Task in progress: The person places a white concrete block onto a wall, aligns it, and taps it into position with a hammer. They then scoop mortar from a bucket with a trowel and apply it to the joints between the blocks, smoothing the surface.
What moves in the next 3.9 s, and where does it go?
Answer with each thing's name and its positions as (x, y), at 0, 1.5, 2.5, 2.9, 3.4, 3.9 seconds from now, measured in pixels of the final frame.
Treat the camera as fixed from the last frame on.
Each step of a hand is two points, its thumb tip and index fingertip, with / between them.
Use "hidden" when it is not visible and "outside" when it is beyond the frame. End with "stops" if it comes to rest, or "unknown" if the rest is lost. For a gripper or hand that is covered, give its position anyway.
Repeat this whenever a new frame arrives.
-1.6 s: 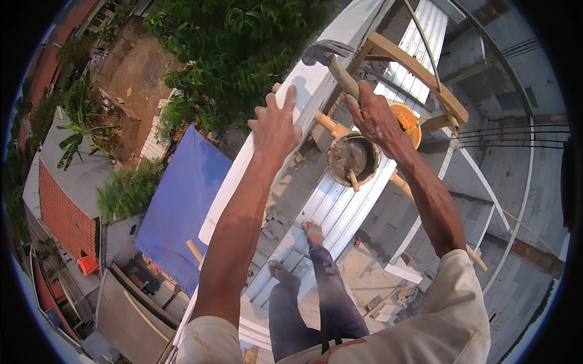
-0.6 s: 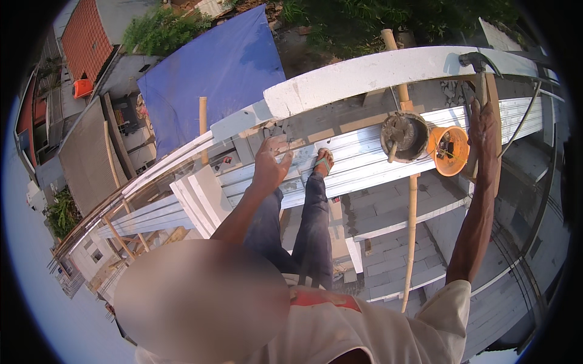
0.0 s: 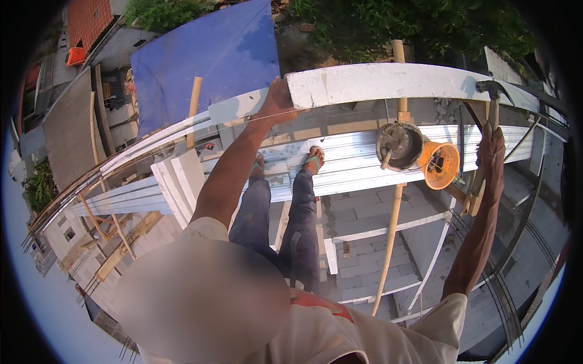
claw hammer with wooden handle: (494, 111) (489, 107) (445, 131) (420, 137) (234, 163) (244, 139)
large white concrete block: (392, 81) (379, 78) (437, 87) (433, 91) (426, 89) (429, 101)
left hand: (307, 105)/(308, 85) (294, 114)/(289, 94) (405, 86)/(435, 66) (408, 87)/(436, 66) stops
right hand: (487, 120)/(485, 136) (481, 120)/(481, 132) (451, 126)/(438, 121) (412, 139)/(402, 137) (245, 181)/(248, 162) (253, 154)/(257, 131)

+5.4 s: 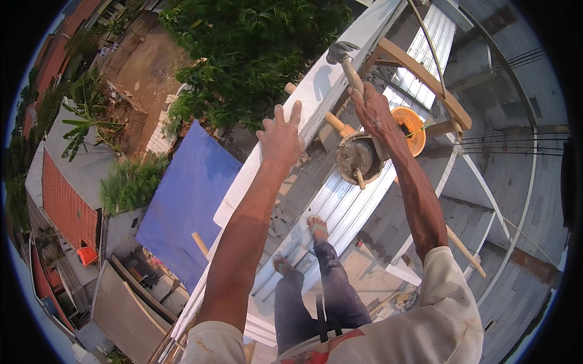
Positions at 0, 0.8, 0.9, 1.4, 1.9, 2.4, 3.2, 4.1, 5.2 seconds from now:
claw hammer with wooden handle: (351, 71) (334, 118) (335, 117) (321, 117) (325, 118) (319, 121) (356, 187) (342, 206) (283, 270)
large white concrete block: (287, 123) (272, 137) (272, 137) (272, 137) (272, 137) (272, 137) (272, 137) (272, 137) (255, 191)
small white block chip: hidden hidden hidden (286, 93) (286, 93) (284, 94) (284, 164) (256, 234) (236, 213)
left hand: (297, 140)/(298, 104) (301, 141)/(299, 106) (303, 138)/(299, 105) (287, 109)/(284, 87) (287, 110)/(285, 88) (285, 110)/(285, 88) (274, 165)/(263, 149) (257, 240)/(253, 233) (239, 215)/(236, 214)
right hand: (353, 90)/(361, 97) (327, 130)/(329, 133) (327, 129)/(328, 133) (315, 130)/(317, 136) (318, 133)/(319, 135) (312, 135)/(314, 142) (343, 197)/(342, 200) (343, 221)/(346, 213) (246, 222)/(216, 218)

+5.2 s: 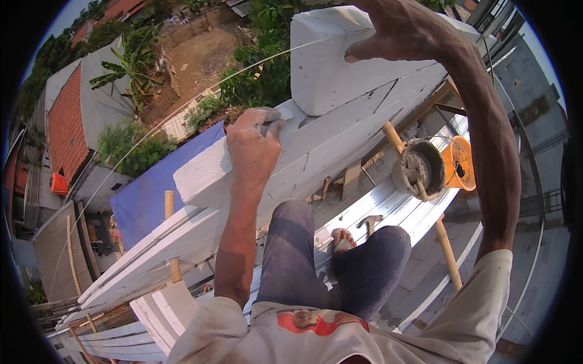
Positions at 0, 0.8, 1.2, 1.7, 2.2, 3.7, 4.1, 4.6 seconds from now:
claw hammer with wooden handle: (371, 224) (371, 224) (371, 224) (371, 224) hidden (369, 199) (366, 140) (360, 136)
large white concrete block: (355, 68) (359, 66) (364, 65) (361, 66) (364, 64) (343, 49) (354, 50) (354, 50)
small white block chip: (284, 115) (296, 110) (304, 112) (302, 113) (306, 113) hidden hidden hidden
left hand: (287, 122)/(284, 114) (295, 114)/(288, 99) (295, 115)/(291, 97) (293, 112)/(288, 98) (296, 110)/(290, 99) (321, 108)/(284, 84) (325, 105)/(296, 85) (326, 104)/(296, 84)
right hand: (356, 53)/outside (341, 41)/(303, 2) (346, 38)/outside (345, 48)/(310, 4) (341, 46)/(299, 1) (368, 219)/(368, 216) (356, 156)/(354, 154) (352, 150)/(354, 161)

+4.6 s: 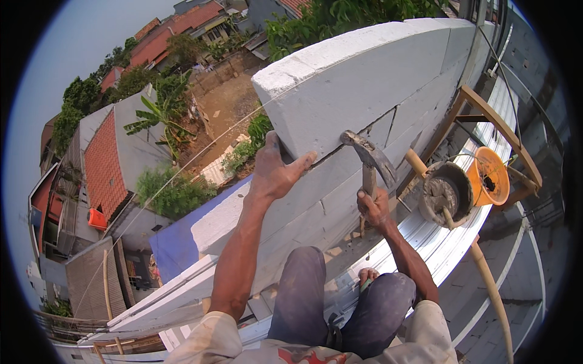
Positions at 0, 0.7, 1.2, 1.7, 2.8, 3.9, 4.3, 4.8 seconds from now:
claw hammer with wooden handle: (369, 175) (397, 159) (479, 34) (462, 11) (285, 224) (293, 198) (309, 176) (319, 200)
left hand: (315, 155)/(288, 138) (313, 152)/(281, 131) (309, 112)/(268, 88) (313, 112)/(275, 87) (305, 118)/(278, 88) (307, 116)/(278, 90) (308, 116)/(280, 92) (311, 120)/(276, 87)
right hand: (358, 192)/(363, 202) (392, 182)/(390, 183) (474, 49)/(480, 33) (462, 24)/(463, 9) (319, 231)/(261, 238) (333, 208)/(280, 196) (341, 198)/(286, 185) (364, 236)/(318, 210)

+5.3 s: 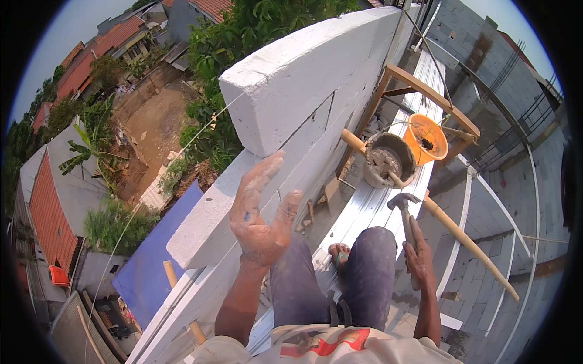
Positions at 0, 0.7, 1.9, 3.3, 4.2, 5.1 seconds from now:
claw hammer with wooden handle: (407, 223) (404, 237) (353, 154) (326, 154) (418, 199) (371, 248)
large white concrete block: (290, 84) (288, 84) (296, 81) (294, 82) (294, 84) (272, 91)
left hand: (302, 198)/(276, 162) (284, 109)/(227, 87) (284, 126)/(243, 112) (282, 130)/(253, 110) (278, 131)/(238, 113) (303, 269)/(296, 246)
right hand: (405, 248)/(413, 220) (397, 258)/(407, 247) (342, 158)/(337, 166) (315, 155)/(309, 162) (416, 211)/(403, 204) (396, 216)/(401, 210)

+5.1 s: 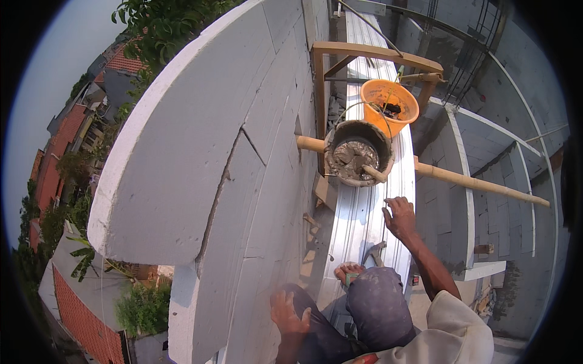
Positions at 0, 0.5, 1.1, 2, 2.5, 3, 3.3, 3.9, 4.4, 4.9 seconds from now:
mortar trowel: (370, 170) hidden hidden (356, 144) (351, 162) (355, 161) (359, 159) (315, 168) (226, 193) (235, 161)
left hand: (308, 312)/(290, 295) (305, 299)/(286, 288) outside (305, 325)/(278, 312) (307, 321)/(283, 308) (306, 320)/(285, 307) (307, 319)/(285, 306) (309, 317)/(285, 305) (309, 318)/(284, 308) (306, 320)/(281, 310)
right hand: (383, 212)/(386, 202) (322, 196)/(320, 193) (289, 263)/(286, 261) (375, 147)/(375, 143) (368, 160)/(369, 159) (371, 172)/(376, 166) (372, 179)/(376, 174) (334, 179)/(334, 159) (265, 172)/(259, 154) (266, 165)/(261, 151)

